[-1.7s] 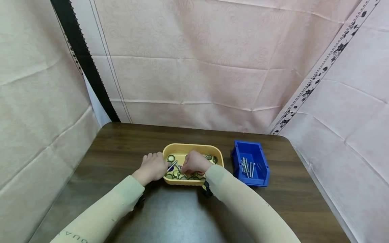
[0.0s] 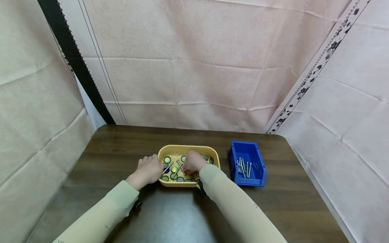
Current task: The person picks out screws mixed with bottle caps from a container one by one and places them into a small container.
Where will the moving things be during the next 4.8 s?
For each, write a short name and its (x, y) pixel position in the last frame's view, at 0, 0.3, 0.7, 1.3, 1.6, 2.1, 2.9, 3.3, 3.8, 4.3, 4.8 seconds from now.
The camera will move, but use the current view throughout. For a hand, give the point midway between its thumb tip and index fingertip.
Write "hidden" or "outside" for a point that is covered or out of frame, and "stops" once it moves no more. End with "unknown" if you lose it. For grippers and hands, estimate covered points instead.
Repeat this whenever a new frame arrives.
long silver screw: (179, 164) (179, 164) (179, 164) (180, 164) (182, 162) (184, 162) (186, 160) (188, 165) (190, 161) (194, 164) (194, 160)
right hand: (183, 170) (183, 169) (183, 169) (184, 167) (186, 166) (187, 165) (190, 163) (193, 167) (195, 163) (199, 162) (198, 162)

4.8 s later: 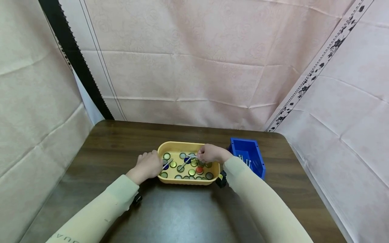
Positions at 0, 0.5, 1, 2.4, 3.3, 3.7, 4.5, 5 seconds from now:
long silver screw: (193, 157) (196, 159) (198, 154) (242, 146) hidden hidden hidden hidden
right hand: (198, 159) (196, 160) (198, 157) (243, 154) (229, 142) (195, 148) (184, 160) (182, 162)

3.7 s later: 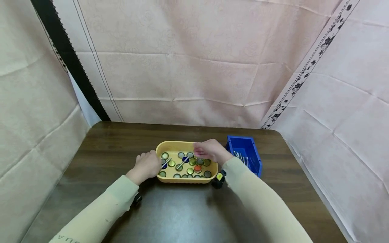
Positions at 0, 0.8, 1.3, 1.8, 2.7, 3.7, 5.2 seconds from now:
long silver screw: (182, 163) (181, 164) (180, 164) (180, 165) (184, 155) (194, 153) (237, 149)
right hand: (193, 147) (182, 158) (180, 160) (181, 162) (182, 155) (191, 152) (234, 149)

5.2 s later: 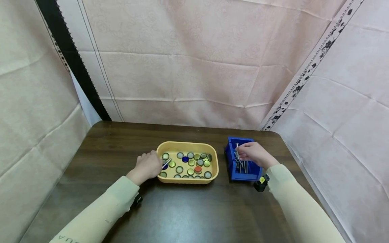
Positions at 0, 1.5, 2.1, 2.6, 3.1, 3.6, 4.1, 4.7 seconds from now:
long silver screw: (238, 151) (237, 159) hidden hidden hidden hidden hidden hidden
long silver screw: (167, 163) (167, 163) (167, 163) (167, 163) (165, 164) (166, 168) (167, 169) (175, 163)
right hand: (235, 150) (238, 151) (202, 143) (168, 157) (165, 162) (165, 163) (165, 163) (173, 159)

